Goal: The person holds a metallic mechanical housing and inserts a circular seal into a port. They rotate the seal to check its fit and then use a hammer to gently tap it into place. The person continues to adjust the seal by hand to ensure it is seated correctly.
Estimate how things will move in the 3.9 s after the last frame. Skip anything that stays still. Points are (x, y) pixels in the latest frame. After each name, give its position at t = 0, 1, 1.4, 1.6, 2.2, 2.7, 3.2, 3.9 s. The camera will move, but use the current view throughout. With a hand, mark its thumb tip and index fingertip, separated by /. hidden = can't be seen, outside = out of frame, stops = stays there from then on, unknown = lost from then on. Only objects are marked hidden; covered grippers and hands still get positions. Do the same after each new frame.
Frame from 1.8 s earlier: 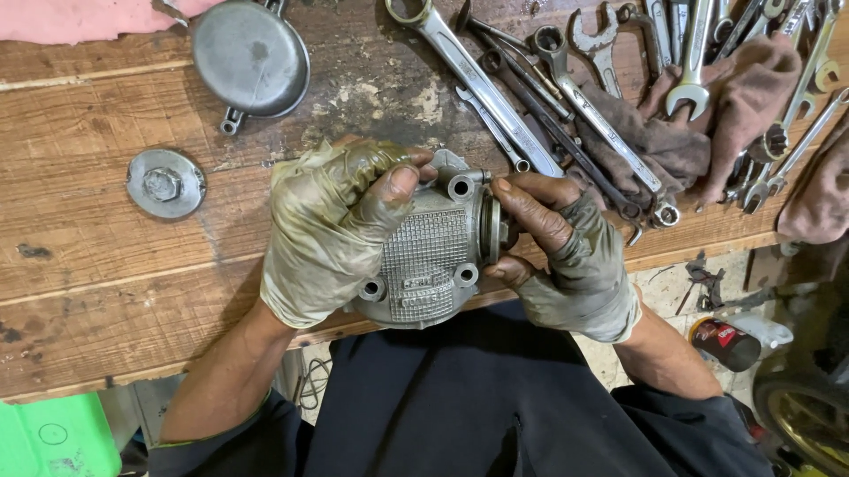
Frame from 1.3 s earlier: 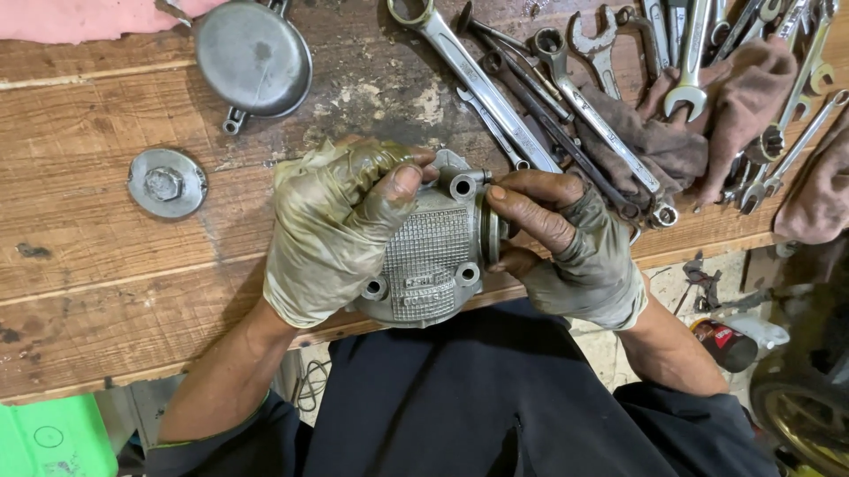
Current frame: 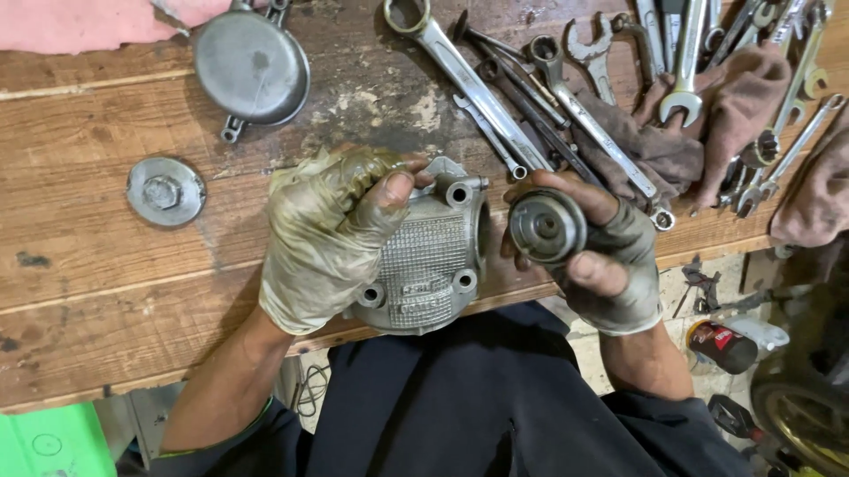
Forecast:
round threaded metal cap with seal: (547, 227) (493, 238) (490, 238) (491, 238) (492, 231) (490, 231) (491, 235) (576, 240)
right hand: (570, 265)/(544, 183) (493, 267)/(495, 199) (485, 261)/(491, 195) (486, 262)/(490, 195) (486, 264)/(496, 191) (482, 277)/(497, 185) (489, 253)/(492, 197) (618, 272)/(576, 191)

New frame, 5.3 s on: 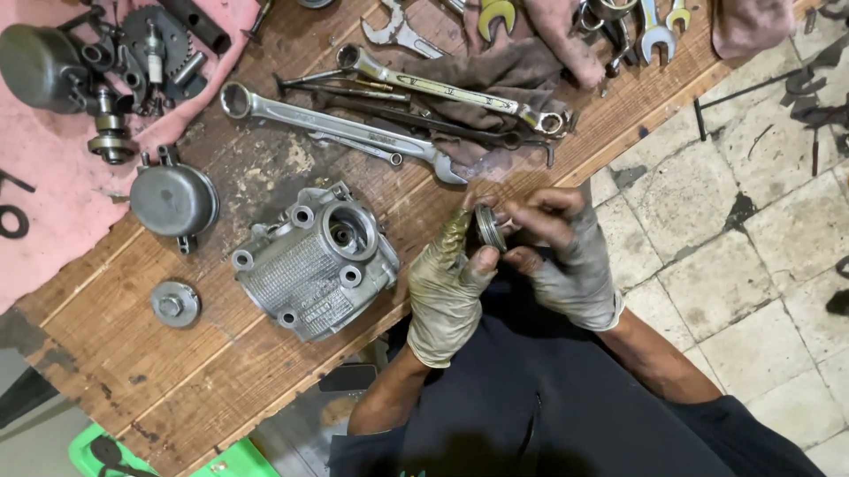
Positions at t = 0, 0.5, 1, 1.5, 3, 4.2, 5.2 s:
round threaded metal cap with seal: (490, 229) (481, 232) (482, 235) (481, 230) (479, 228) (474, 210) (466, 210)
left hand: (502, 240)/(476, 190) (487, 249)/(467, 208) (486, 257)/(472, 212) (487, 248)/(463, 198) (482, 234)/(478, 193) (475, 226)/(463, 187) (471, 229)/(457, 185)
right hand: (502, 251)/(512, 207) (489, 251)/(490, 214) (492, 254)/(485, 225) (491, 253)/(491, 210) (525, 215)/(500, 213) outside unknown

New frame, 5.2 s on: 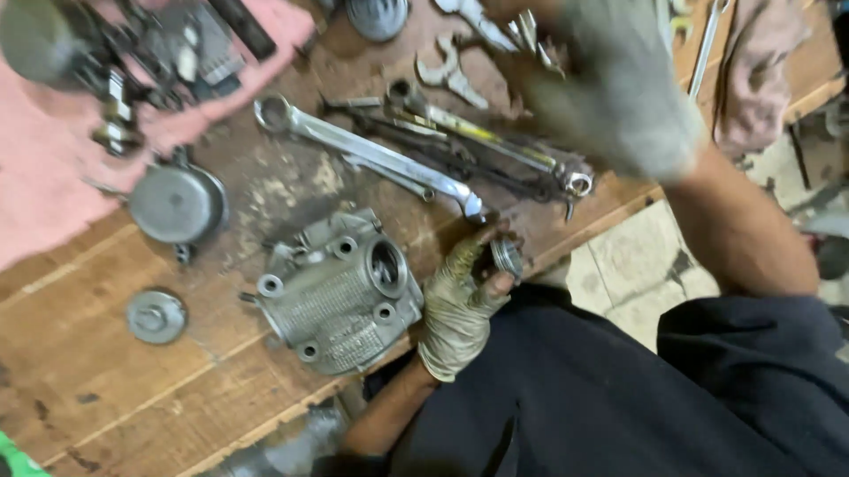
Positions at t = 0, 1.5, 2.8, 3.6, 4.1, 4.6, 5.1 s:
left hand: (511, 277)/(496, 231) (516, 266)/(501, 223) (500, 258)/(498, 227) (525, 268)/(511, 227) (515, 255)/(497, 217) (523, 255)/(503, 214) (495, 260)/(498, 222)

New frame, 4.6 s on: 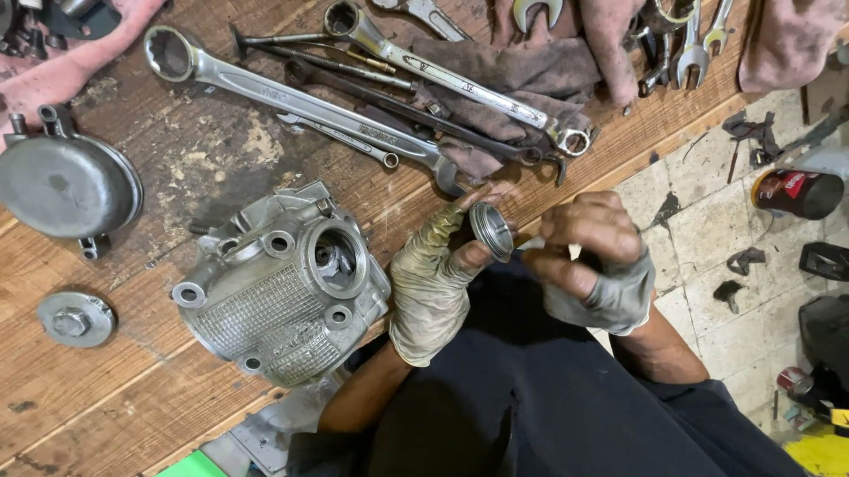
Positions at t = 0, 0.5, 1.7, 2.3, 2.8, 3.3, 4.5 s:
round threaded metal cap with seal: (491, 232) (479, 230) (468, 228) (472, 236) (499, 284) (482, 321) (332, 281)
left hand: (505, 240)/(481, 188) (472, 245)/(476, 195) (440, 231)/(454, 188) (463, 255)/(468, 195) (464, 292)/(473, 224) (430, 346)/(413, 270) (221, 351)/(178, 300)
right hand: (529, 237)/(526, 268) (520, 173)/(524, 140) (533, 263)/(506, 240) (528, 285)/(501, 232) (495, 328)/(522, 248) (485, 379)/(503, 272) (349, 293)/(304, 247)

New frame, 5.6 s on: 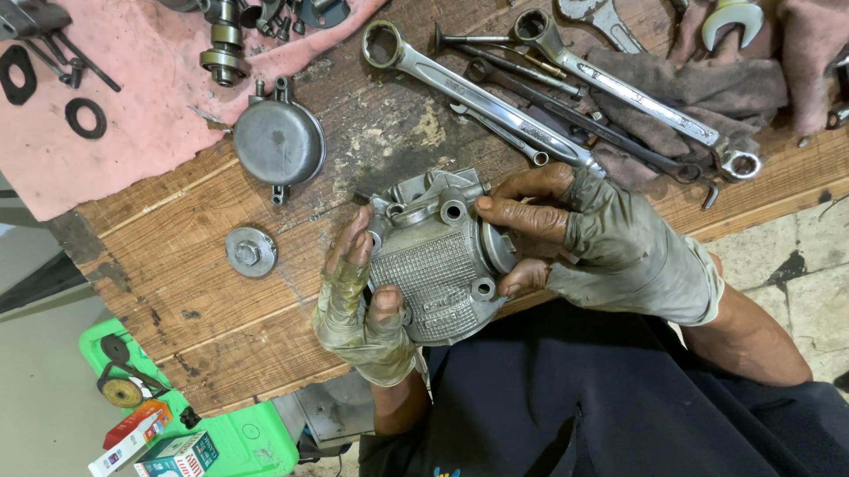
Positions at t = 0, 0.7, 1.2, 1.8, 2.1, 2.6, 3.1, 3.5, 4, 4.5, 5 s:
right hand: (495, 277)/(485, 202) (511, 259)/(493, 214) (509, 260)/(492, 211) (505, 275)/(494, 199) (510, 253)/(487, 221) (510, 256)/(484, 220) (501, 276)/(485, 213) (501, 281)/(487, 205) (517, 262)/(491, 213) (503, 278)/(488, 198) (513, 260)/(487, 217)

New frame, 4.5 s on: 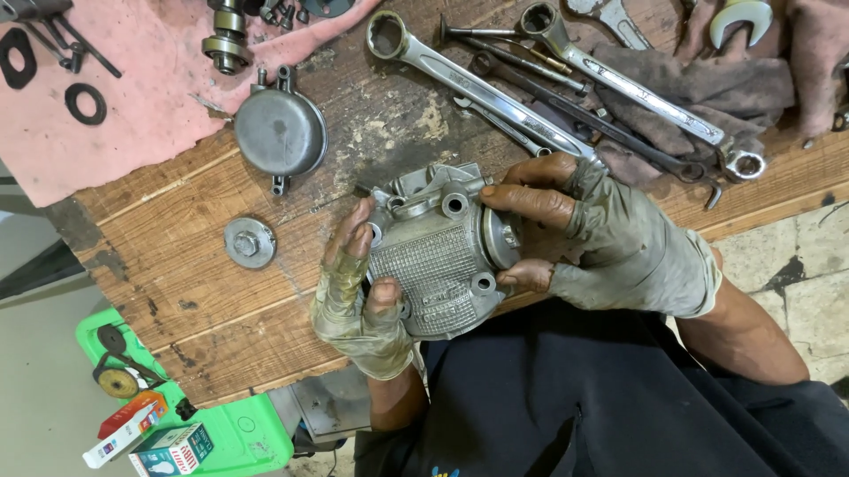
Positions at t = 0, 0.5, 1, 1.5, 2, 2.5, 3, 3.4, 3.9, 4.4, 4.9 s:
right hand: (503, 272)/(490, 191) (513, 255)/(489, 209) (507, 265)/(492, 198) (507, 255)/(489, 202) (505, 265)/(495, 193) (505, 275)/(492, 195) (504, 274)/(496, 190) (507, 272)/(496, 192) (511, 261)/(494, 199) (506, 263)/(492, 195) (500, 281)/(502, 186)

